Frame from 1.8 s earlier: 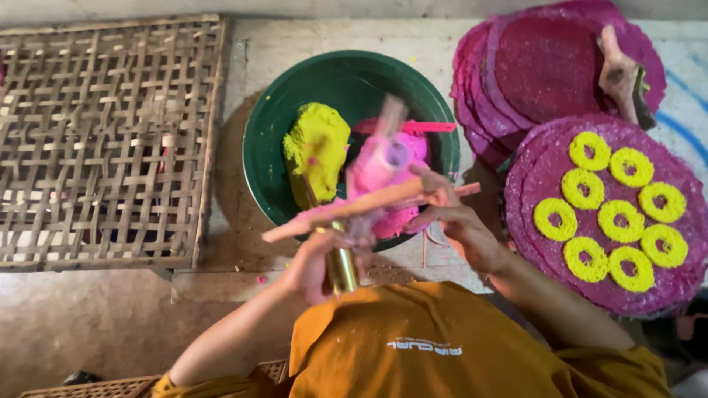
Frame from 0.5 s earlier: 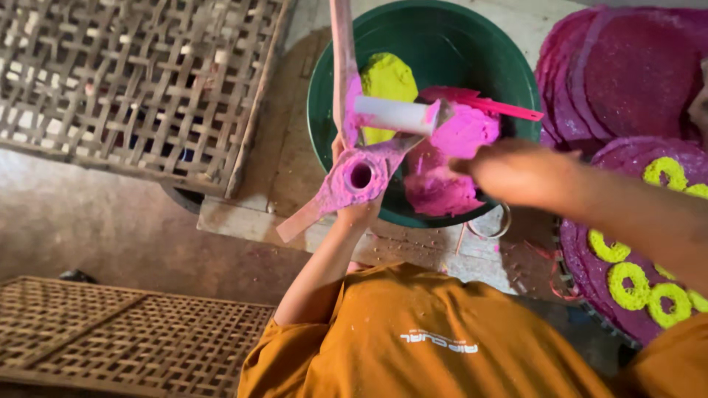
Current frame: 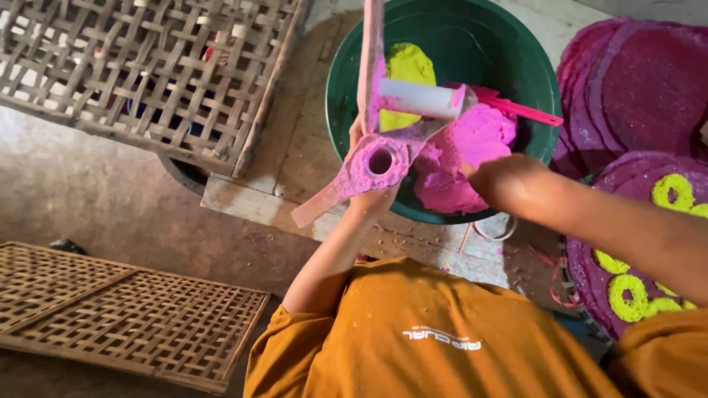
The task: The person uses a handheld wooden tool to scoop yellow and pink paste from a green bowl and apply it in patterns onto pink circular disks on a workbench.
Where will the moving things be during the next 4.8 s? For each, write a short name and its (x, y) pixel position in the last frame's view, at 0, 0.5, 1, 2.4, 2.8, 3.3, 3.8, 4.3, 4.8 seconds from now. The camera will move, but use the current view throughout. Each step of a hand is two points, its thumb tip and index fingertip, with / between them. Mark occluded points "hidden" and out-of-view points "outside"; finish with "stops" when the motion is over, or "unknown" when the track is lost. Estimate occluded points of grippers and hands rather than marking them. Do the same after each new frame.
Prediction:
wooden press handle with brass barrel: (379, 164) (387, 140) (419, 160) (419, 150) (400, 140) (384, 148) (373, 132) (392, 135) (398, 94)
wooden press handle with white plunger: (376, 93) (398, 67) (466, 116) (473, 115) (458, 89) (428, 90) (409, 55) (431, 68) (421, 11)
wooden spatula with pink paste: (465, 170) (578, 185) (561, 178) (572, 172) (576, 155) (544, 169) (541, 149) (512, 158) (461, 168)
left hand: (407, 152)/(387, 123) (411, 145)/(388, 88) (436, 158)/(442, 103) (443, 172)/(451, 127) (431, 163)/(433, 109) (426, 156)/(408, 95) (416, 125)/(384, 62) (424, 133)/(402, 72) (423, 94)/(411, 50)
right hand: (476, 184)/(479, 178) (614, 197)/(575, 176) (504, 189)/(484, 166) (492, 173)/(494, 158) (599, 179)/(557, 155) (563, 195)/(547, 170) (597, 188)/(557, 154) (505, 177)/(503, 164) (480, 191)/(468, 162)

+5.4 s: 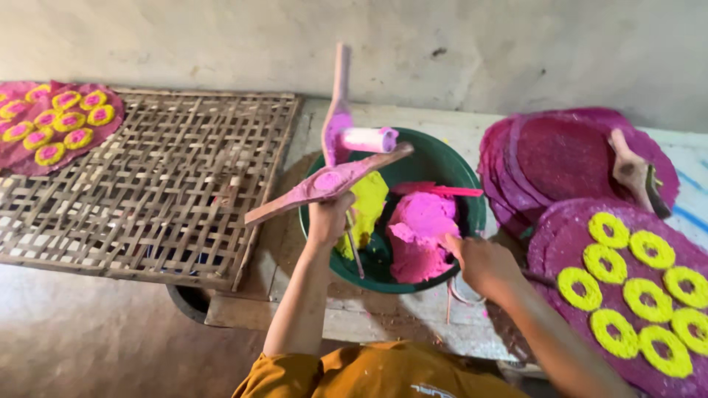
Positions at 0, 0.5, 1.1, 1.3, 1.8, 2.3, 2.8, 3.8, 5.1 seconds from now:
wooden press handle with brass barrel: (329, 182) (531, 295) outside (677, 318) (701, 273) (662, 309) (595, 237) (603, 274) (642, 319)
wooden press handle with white plunger: (338, 135) outside outside outside outside outside (633, 228) (637, 268) (682, 318)
wooden spatula with pink paste: (454, 245) (467, 237) stops
pink mesh disk with yellow rings: (636, 296) (636, 296) (636, 296) (636, 296) (589, 275) (623, 275) stops
round tray stacked with pink mesh disks: (633, 301) (633, 301) (633, 301) (633, 301) (588, 280) (622, 279) stops
left hand: (349, 197)/(347, 184) (539, 336)/(549, 314) outside outside (518, 299)/(498, 261) (623, 214)/(665, 196) (550, 163)/(574, 158) (554, 195)/(572, 191) (589, 224)/(608, 234)
right hand: (464, 255)/(446, 238) outside outside outside/(706, 336) outside/(701, 321) outside/(675, 347) (666, 247)/(625, 270) (671, 290)/(638, 311) (707, 345)/(689, 382)

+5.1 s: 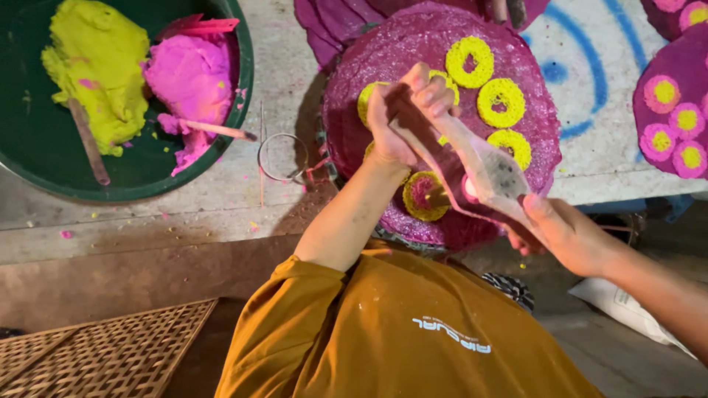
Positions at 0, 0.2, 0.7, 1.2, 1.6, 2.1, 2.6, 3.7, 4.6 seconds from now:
wooden press handle with brass barrel: (454, 188) (459, 166) (480, 139) (475, 117) (461, 97) (464, 73) (488, 50) (532, 100) (534, 150)
wooden press handle with white plunger: (494, 179) (503, 159) (523, 131) (518, 109) (491, 87) (500, 58) (515, 41) (556, 93) (560, 145)
left hand: (383, 74)/(410, 85) (400, 42)/(437, 56) (429, 8)/(453, 33) outside/(458, 11) outside outside outside outside (510, 38)/(512, 57)
right hand: (527, 199)/(509, 234) (549, 175)/(499, 193) (554, 152)/(531, 192) (552, 132)/(517, 167) (521, 112)/(515, 145) (533, 88)/(507, 124) (550, 64)/(531, 89) (585, 115)/(562, 148) (592, 166)/(570, 198)

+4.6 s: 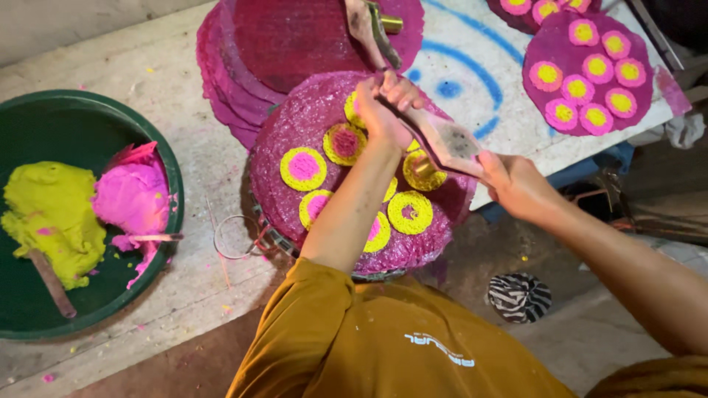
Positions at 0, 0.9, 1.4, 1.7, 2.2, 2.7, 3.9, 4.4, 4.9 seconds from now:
wooden press handle with brass barrel: (436, 155) (296, 382) outside outside outside outside outside outside outside
wooden press handle with white plunger: (454, 144) (365, 371) outside (6, 342) outside outside outside outside outside
wooden spatula with pink paste: (150, 238) (150, 238) (150, 238) (150, 238) (104, 269) (74, 215) outside outside outside
left hand: (376, 76)/(383, 90) (332, 373)/(346, 319) outside outside outside outside (15, 331)/outside outside outside
right hand: (485, 152)/(487, 182) (372, 345)/(335, 298) outside outside (136, 254)/(139, 249) (96, 238)/(107, 233) outside outside outside

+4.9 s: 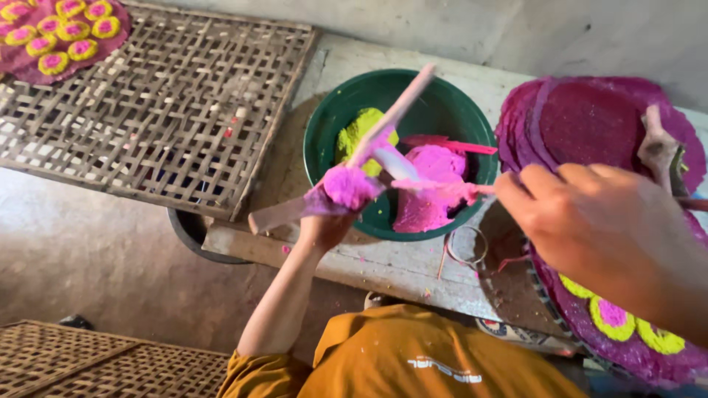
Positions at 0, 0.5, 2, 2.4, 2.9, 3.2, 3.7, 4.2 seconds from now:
wooden press handle with brass barrel: (330, 199) (347, 200) (333, 194) (326, 185) (320, 170) (346, 155) (344, 146) (598, 285)
wooden press handle with white plunger: (376, 138) (392, 146) (377, 125) (370, 123) (341, 98) (346, 75) (376, 78) outside
wooden spatula with pink paste: (492, 190) (477, 207) (441, 176) (422, 184) (395, 205) (407, 178) (444, 199) (493, 224)
left hand: (374, 201)/(374, 184) (378, 205)/(377, 173) (362, 186)/(346, 142) (352, 162)/(354, 162) (342, 147)/(327, 124) (365, 155)/(342, 123) (363, 172)/(360, 146) (573, 307)/(579, 285)
right hand: (511, 210)/(497, 192) (508, 224)/(485, 205) (492, 197)/(478, 184) (435, 197)/(424, 188) (407, 217)/(397, 200) (414, 185)/(410, 169) (453, 194)/(456, 149) outside

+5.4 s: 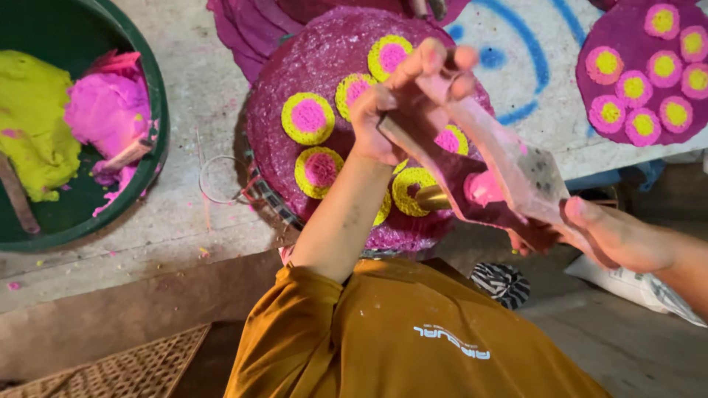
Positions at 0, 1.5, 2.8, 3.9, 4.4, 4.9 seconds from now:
wooden press handle with brass barrel: (459, 188) outside outside stops
wooden press handle with white plunger: (523, 179) outside outside stops
pink mesh disk with yellow rings: (367, 130) (367, 130) (393, 119) outside outside outside
round tray stacked with pink mesh disks: (364, 136) (364, 136) (364, 136) (364, 136) (406, 103) (378, 104)
left hand: (392, 148)/(423, 82) (185, 218)/(213, 204) (310, 123)/(299, 104) outside outside (347, 151)/(305, 149)
right hand: (579, 199)/(516, 226) outside (496, 104)/(504, 88) outside outside outside

